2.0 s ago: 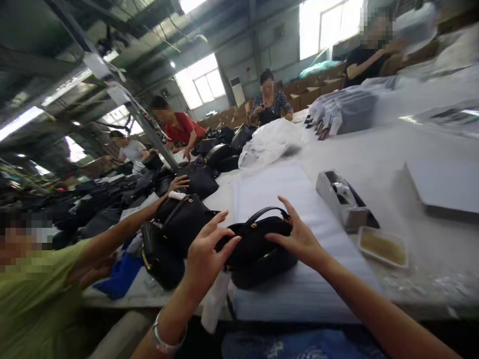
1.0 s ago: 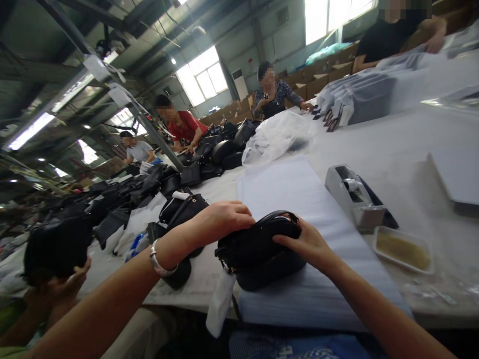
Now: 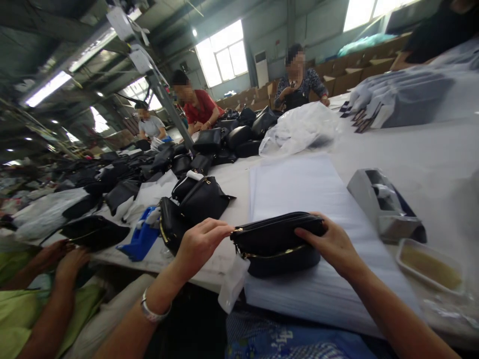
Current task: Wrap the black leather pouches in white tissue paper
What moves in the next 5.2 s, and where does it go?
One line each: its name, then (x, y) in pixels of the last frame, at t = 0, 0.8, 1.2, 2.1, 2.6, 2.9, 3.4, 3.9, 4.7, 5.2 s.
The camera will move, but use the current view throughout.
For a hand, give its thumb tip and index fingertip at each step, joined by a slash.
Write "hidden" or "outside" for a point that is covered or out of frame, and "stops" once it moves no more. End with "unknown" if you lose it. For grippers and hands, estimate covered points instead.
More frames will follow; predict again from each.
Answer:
black leather pouch: (278, 244) (273, 247) (273, 243) (281, 195) (290, 199) (289, 202) (291, 201) (297, 203) stops
white tissue paper sheet: (307, 239) (307, 239) (307, 239) (307, 239) (307, 239) (307, 239) (307, 239) (307, 239) (292, 182) (301, 201)
left hand: (225, 234)/(234, 231) (237, 231)/(240, 242) (249, 243)/(247, 219) (232, 223)/(241, 200) (261, 222)/(271, 209) (291, 208)/(291, 192) (286, 204)/(283, 188) (276, 179)/(275, 170) (268, 157)/(269, 158) (267, 196)/(271, 191)
right hand: (295, 229)/(299, 219) (301, 213)/(298, 209) (302, 221)/(299, 201) (313, 199)/(303, 187) (328, 205)/(319, 190) (292, 213)/(288, 192) (311, 194)/(317, 183) (322, 202)/(324, 186) (313, 161)/(304, 137) (318, 190)/(299, 187)

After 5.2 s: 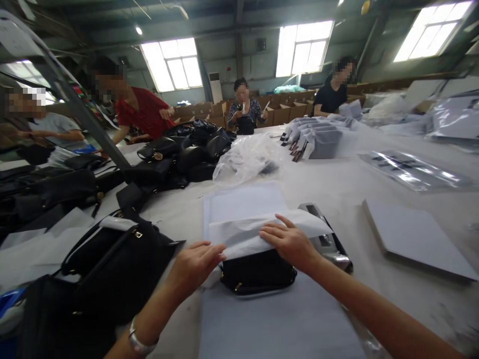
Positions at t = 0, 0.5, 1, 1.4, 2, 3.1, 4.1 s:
white tissue paper sheet: (258, 237) (262, 250) (266, 268) (263, 276) (266, 282) (260, 253) (260, 253)
left hand: (222, 257)/(226, 248) (263, 289)/(265, 257) (257, 293)/(266, 278) (257, 292)/(266, 278) (275, 330)/(264, 283) (243, 287)/(249, 286) (245, 266)/(237, 268)
right hand: (274, 238)/(256, 236) (281, 268)/(263, 261) (298, 316)/(286, 305) (301, 356)/(296, 338) (302, 316)/(301, 316) (289, 278)/(281, 272) (276, 255)/(281, 255)

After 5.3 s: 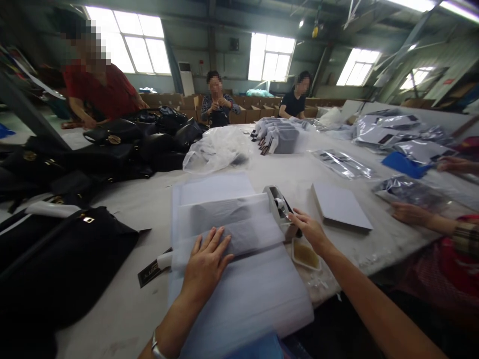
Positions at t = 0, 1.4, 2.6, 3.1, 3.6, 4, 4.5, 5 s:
piece of clear tape: hidden (304, 234) (239, 213) hidden hidden hidden hidden hidden
piece of clear tape: hidden hidden hidden hidden (293, 216) (295, 236) (278, 226) (205, 228)
right hand: (289, 215)/(286, 218) (308, 232)/(308, 239) (242, 221)/(249, 213) (286, 209)/(287, 212) (301, 223)/(298, 221) (298, 234)/(298, 236) (291, 226)/(281, 226) (210, 236)/(217, 233)

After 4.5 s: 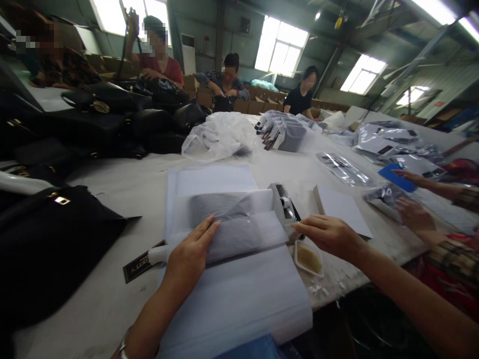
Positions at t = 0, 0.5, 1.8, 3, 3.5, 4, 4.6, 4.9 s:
black leather pouch: (225, 227) (225, 227) (228, 211) (282, 145) hidden hidden (331, 153) (331, 153)
black leather pouch: (56, 249) (56, 249) (56, 249) (56, 249) (56, 249) (34, 247) (183, 247) (216, 264)
white tissue paper sheet: (227, 227) (227, 227) (238, 210) (276, 144) hidden hidden (324, 151) (324, 151)
piece of clear tape: (289, 228) (206, 223) hidden hidden hidden hidden hidden hidden
left hand: (208, 239)/(220, 221) (202, 234)/(204, 211) (228, 215)/(224, 196) (225, 155)/(224, 140) (119, 198)/(116, 177) (33, 247)/(18, 238) (133, 269)/(127, 249) (181, 266)/(168, 238)
right hand: (305, 230)/(292, 228) (213, 233)/(220, 230) (247, 232)/(233, 211) (290, 148)/(289, 144) unknown

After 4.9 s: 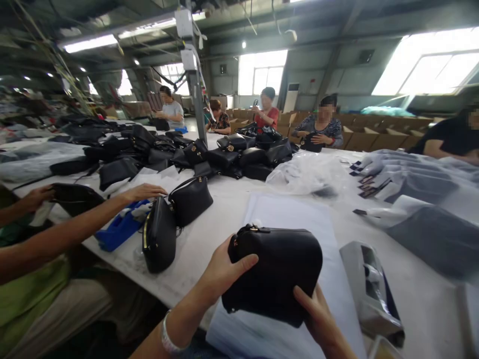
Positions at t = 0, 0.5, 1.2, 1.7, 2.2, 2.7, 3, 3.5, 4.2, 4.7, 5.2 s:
black leather pouch: (274, 273) (289, 276) (283, 294) (299, 309) (295, 299) (300, 260) (290, 264) (287, 268) (283, 263) stops
left hand: (259, 256)/(253, 240) (268, 266)/(257, 252) (286, 283)/(272, 235) (278, 276)/(284, 257) (274, 268)/(284, 226) (252, 248)/(270, 227) (239, 253)/(265, 251) (276, 262)/(273, 237) (293, 273)/(300, 249) stops
right hand: (295, 284)/(291, 261) (294, 302)/(292, 277) (311, 263)/(282, 261) (332, 281)/(304, 266) (310, 319)/(310, 294) (329, 277)/(322, 257) (335, 291)/(311, 265) (311, 279)/(324, 260) (408, 334)/(401, 315) outside (353, 253)/(346, 243)

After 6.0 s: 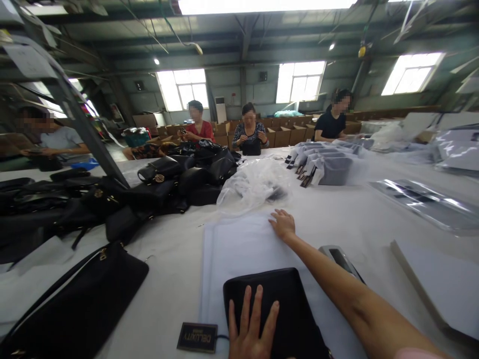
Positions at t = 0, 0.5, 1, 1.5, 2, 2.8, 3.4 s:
white tissue paper sheet: (258, 279) (258, 268) (258, 269) (259, 270) (259, 267) (265, 252) (266, 253)
left hand: (287, 347)/(276, 304) (272, 316)/(278, 302) stops
right hand: (271, 220)/(271, 215) (281, 210)/(286, 209) (282, 208)/(282, 209) (282, 207)/(284, 208) (284, 202)/(280, 203) (292, 206)/(287, 203) (280, 219)/(276, 204)

